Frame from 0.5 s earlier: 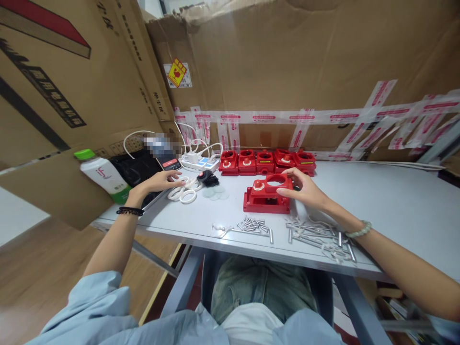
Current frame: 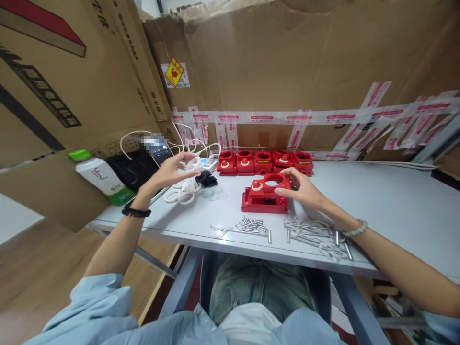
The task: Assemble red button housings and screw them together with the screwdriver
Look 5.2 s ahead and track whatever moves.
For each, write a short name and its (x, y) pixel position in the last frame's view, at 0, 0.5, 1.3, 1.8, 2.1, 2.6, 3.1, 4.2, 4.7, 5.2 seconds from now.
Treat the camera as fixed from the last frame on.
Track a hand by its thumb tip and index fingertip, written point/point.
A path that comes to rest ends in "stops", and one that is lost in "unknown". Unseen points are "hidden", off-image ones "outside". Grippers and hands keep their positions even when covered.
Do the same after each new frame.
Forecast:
red housing cover: (270, 185) (280, 178) (285, 167) (277, 176) (277, 177) (277, 178) stops
white plastic ring: (190, 163) (259, 170) (256, 168) (259, 170) (260, 172) (262, 174) (263, 175) stops
left hand: (199, 172)/(197, 160) (265, 178)/(264, 161) (262, 179)/(260, 159) (263, 184)/(261, 160) (264, 188)/(264, 161) (265, 189)/(266, 162) (266, 191)/(267, 163) (269, 193)/(268, 164) (268, 197)/(267, 166) (268, 196)/(270, 163)
right hand: (275, 190)/(280, 178) (278, 182)/(287, 164) (281, 175)/(294, 151) (269, 194)/(280, 160) stops

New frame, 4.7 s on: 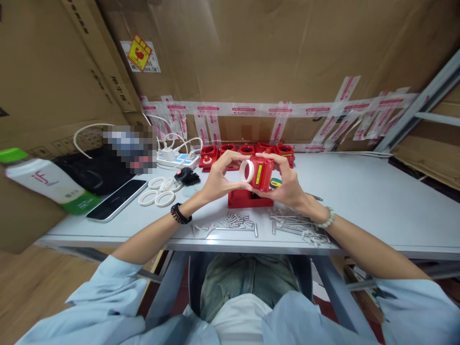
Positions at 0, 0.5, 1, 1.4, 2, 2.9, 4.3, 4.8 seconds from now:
left hand: (252, 191)/(250, 159) (252, 191)/(253, 156) (251, 184)/(254, 155) (251, 182)/(252, 150) (252, 182)/(253, 157) (253, 178)/(248, 161) (251, 177)/(252, 153) (252, 186)/(257, 156)

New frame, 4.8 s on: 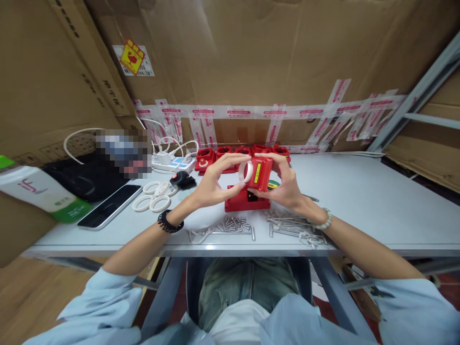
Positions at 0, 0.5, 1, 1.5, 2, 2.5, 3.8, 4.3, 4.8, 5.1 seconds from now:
red housing cover: (261, 173) (261, 174) (259, 174) (260, 174) (258, 175) (259, 174) (268, 177) (261, 174) (270, 188) (277, 159)
white plastic ring: (246, 172) (245, 170) (245, 171) (246, 172) (244, 172) (246, 171) (252, 176) (246, 171) (253, 181) (270, 145)
left hand: (248, 189)/(252, 159) (247, 184)/(247, 152) (246, 181)/(247, 153) (247, 187)/(251, 165) (245, 178)/(246, 157) (247, 184)/(249, 162) (249, 191)/(261, 165) (247, 190)/(251, 155) (250, 195)/(258, 163) (218, 169)/(225, 163)
right hand: (249, 193)/(260, 157) (250, 192)/(260, 156) (249, 194)/(260, 157) (249, 193)/(258, 157) (249, 192)/(258, 156) (250, 192)/(258, 156) (262, 183)/(257, 157) (255, 194)/(247, 162) (269, 183)/(256, 181) (273, 162)/(272, 152)

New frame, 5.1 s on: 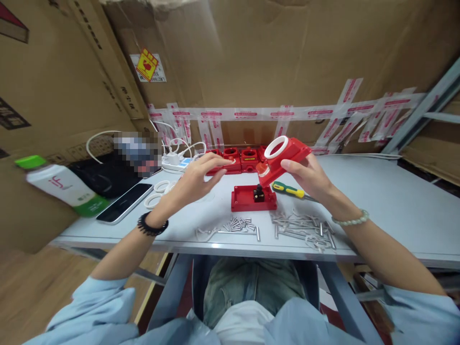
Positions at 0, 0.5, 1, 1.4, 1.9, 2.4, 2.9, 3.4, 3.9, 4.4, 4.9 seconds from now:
red housing cover: (282, 160) (280, 159) (284, 155) (296, 147) (293, 149) (290, 151) stops
white plastic ring: (276, 147) (273, 150) (278, 144) (296, 133) (291, 137) (287, 139) stops
black button insert: hidden (191, 176) (190, 169) (264, 183) (262, 191) (259, 192) (255, 192) stops
clear plastic disc: hidden hidden hidden hidden hidden hidden hidden hidden hidden (203, 193) (249, 182)
left hand: (224, 170)/(231, 164) (188, 176)/(187, 172) (191, 169)/(190, 167) (263, 180)/(265, 180) (263, 188)/(266, 186) (259, 188)/(260, 187) (256, 188)/(259, 187) (253, 183)/(257, 178) (207, 197)/(205, 189) (210, 200)/(210, 191) (256, 188)/(253, 178)
right hand: (278, 163)/(277, 153) (271, 171)/(289, 144) (276, 163)/(294, 140) (290, 148)/(307, 130) (286, 151)/(304, 136) (283, 154)/(304, 139) (281, 155)/(301, 140) stops

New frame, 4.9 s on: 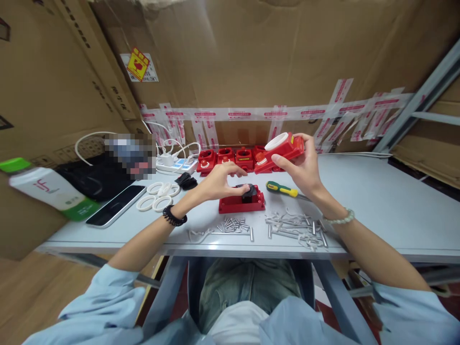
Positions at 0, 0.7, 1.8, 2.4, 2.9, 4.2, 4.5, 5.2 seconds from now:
red housing cover: (280, 152) (278, 154) (277, 153) (277, 154) (268, 162) (253, 168) (245, 178) (241, 183)
white plastic ring: (277, 141) (274, 142) (274, 143) (274, 143) (266, 149) (262, 160) (254, 168) (248, 175)
left hand: (250, 187)/(248, 178) (250, 191)/(248, 182) (249, 193)/(249, 181) (249, 194)/(250, 181) (251, 187)/(251, 157) (193, 185)/(192, 179) (173, 190)/(171, 185) (225, 197)/(227, 168)
right hand: (272, 158)/(293, 140) (270, 160)/(291, 141) (269, 160)/(290, 141) (269, 160)/(291, 142) (264, 168)/(280, 148) (257, 178)/(262, 158) (251, 186)/(255, 165) (246, 191)/(250, 171)

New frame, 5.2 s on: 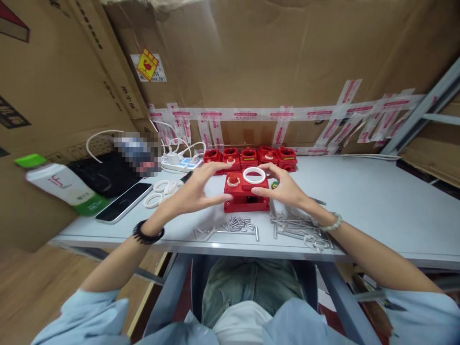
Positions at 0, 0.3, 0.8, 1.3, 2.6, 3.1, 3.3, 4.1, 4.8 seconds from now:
red housing cover: (247, 183) (246, 180) (245, 186) (246, 188) (245, 193) stops
white plastic ring: (254, 175) (253, 172) (252, 179) (253, 181) (252, 185) stops
green and yellow screwdriver: (275, 185) (275, 185) (275, 185) (275, 185) (275, 185) (275, 185) (275, 185) (315, 159) (268, 193)
left hand: (230, 197)/(233, 169) (250, 192)/(251, 167) (250, 199)/(250, 174) (250, 200)/(249, 176) (252, 207)/(253, 182) (252, 210)/(252, 186) (252, 210)/(253, 185) stops
right hand: (251, 191)/(256, 171) (252, 189)/(255, 163) (250, 198)/(249, 186) (255, 195)/(249, 186) (254, 199)/(251, 191) (254, 200)/(251, 190) (258, 195)/(255, 173) (297, 147)/(309, 154) (255, 188)/(264, 188)

